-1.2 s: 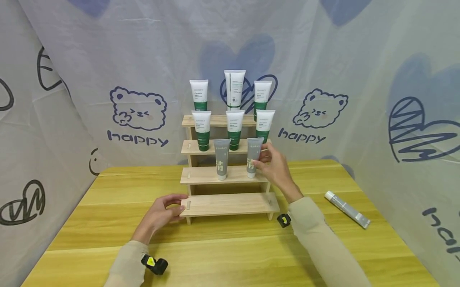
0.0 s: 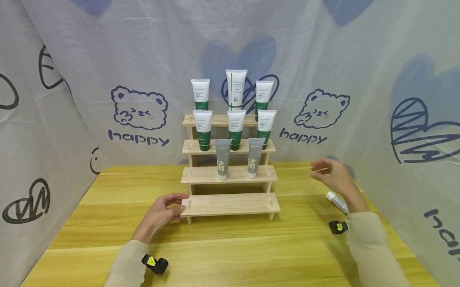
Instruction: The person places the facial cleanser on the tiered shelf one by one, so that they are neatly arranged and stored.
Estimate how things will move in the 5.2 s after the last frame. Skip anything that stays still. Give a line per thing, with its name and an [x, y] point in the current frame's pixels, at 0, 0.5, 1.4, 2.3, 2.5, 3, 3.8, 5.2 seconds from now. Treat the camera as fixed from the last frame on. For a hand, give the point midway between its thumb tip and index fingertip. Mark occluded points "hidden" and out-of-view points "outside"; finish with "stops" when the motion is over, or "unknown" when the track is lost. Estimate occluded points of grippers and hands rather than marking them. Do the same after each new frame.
gray facial cleanser tube with white cap: [343, 206] [343, 206] [344, 213] [329, 210] [326, 209] [325, 208] [321, 198] [288, 183]
right hand: [304, 169] [332, 189] [333, 202] [326, 204] [325, 205] [322, 204] [317, 197] [284, 183]

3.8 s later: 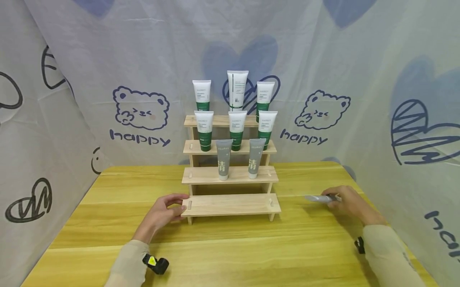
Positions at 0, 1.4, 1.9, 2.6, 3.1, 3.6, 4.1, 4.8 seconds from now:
gray facial cleanser tube with white cap: [322, 199] [289, 183] [276, 183] [259, 186] [248, 187] [242, 190] stops
right hand: [318, 198] [284, 184] [272, 184] [255, 185] [246, 187] [240, 189] stops

